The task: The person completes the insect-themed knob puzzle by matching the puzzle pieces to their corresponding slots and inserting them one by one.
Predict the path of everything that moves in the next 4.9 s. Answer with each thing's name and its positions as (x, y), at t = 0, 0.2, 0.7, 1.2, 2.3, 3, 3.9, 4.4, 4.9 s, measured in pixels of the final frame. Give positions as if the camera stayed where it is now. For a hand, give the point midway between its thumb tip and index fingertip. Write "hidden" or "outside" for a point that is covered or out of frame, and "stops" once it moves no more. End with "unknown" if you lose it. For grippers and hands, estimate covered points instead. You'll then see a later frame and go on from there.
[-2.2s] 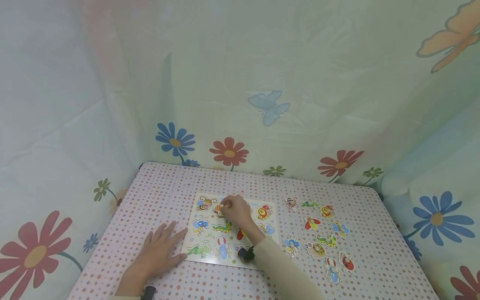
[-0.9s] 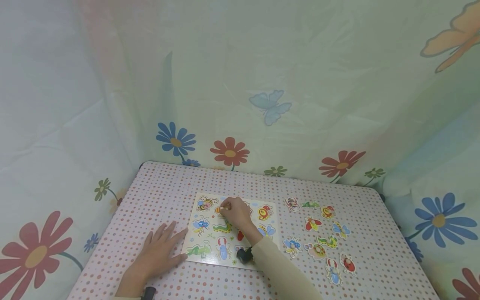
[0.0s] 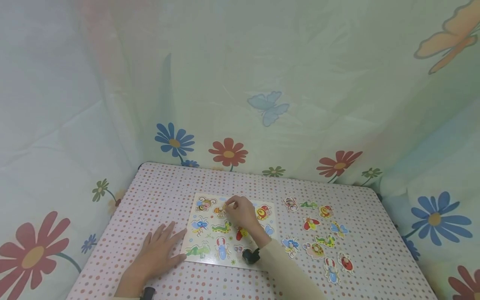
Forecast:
right hand: (236, 207) (240, 207) (248, 206) (259, 205) (287, 200) (300, 198) (302, 201) stops

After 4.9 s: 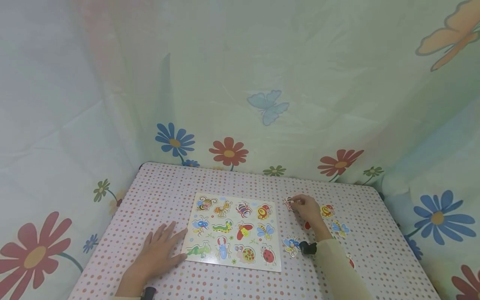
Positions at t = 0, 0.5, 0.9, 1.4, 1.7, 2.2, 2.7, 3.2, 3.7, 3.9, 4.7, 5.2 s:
striped spider puzzle piece: (290, 203) (288, 203) (285, 203) (279, 204) (274, 204) (268, 205) (261, 206) (253, 207) (245, 208) stops
right hand: (303, 202) (301, 201) (297, 201) (290, 202) (286, 203) (279, 203) (273, 204) (264, 206) (256, 206) stops

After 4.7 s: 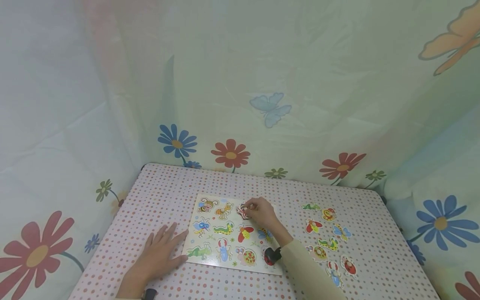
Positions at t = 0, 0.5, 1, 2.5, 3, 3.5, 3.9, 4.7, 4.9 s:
right hand: (255, 209) (255, 210) (255, 211) (256, 209) (263, 206) (271, 206) (285, 206) (311, 207) (320, 206)

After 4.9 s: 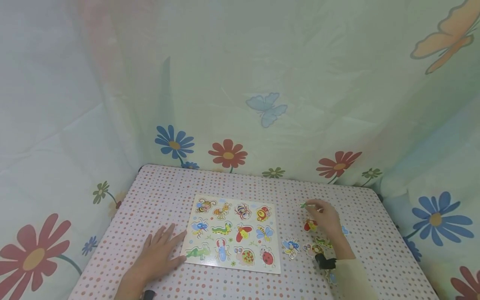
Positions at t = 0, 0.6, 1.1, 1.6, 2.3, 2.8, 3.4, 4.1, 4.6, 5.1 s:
yellow and red bee puzzle piece: (326, 212) (326, 212) (326, 212) (326, 212) (325, 212) (325, 212) (325, 212) (319, 211) (308, 210) (300, 211)
right hand: (317, 205) (332, 205) unknown

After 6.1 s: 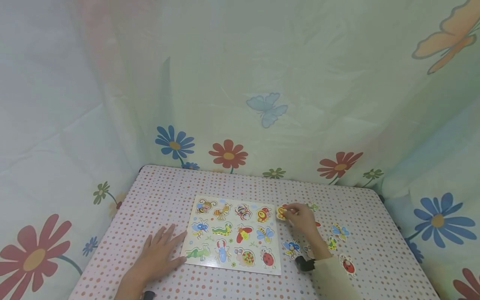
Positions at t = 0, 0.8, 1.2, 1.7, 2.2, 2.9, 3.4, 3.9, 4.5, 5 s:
yellow and red bee puzzle piece: (282, 212) (270, 213) (264, 214) stops
right hand: (296, 210) (283, 211) (278, 211) (275, 212) (275, 213) (274, 214) (274, 213) (274, 213) (282, 210) (291, 217)

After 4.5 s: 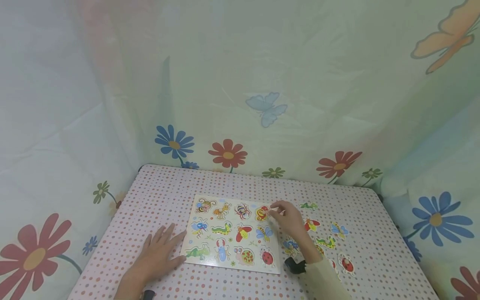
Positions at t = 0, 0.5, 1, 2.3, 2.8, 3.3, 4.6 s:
right hand: (281, 210) (290, 216) (299, 224) (301, 245) (300, 246) (300, 247) (296, 241)

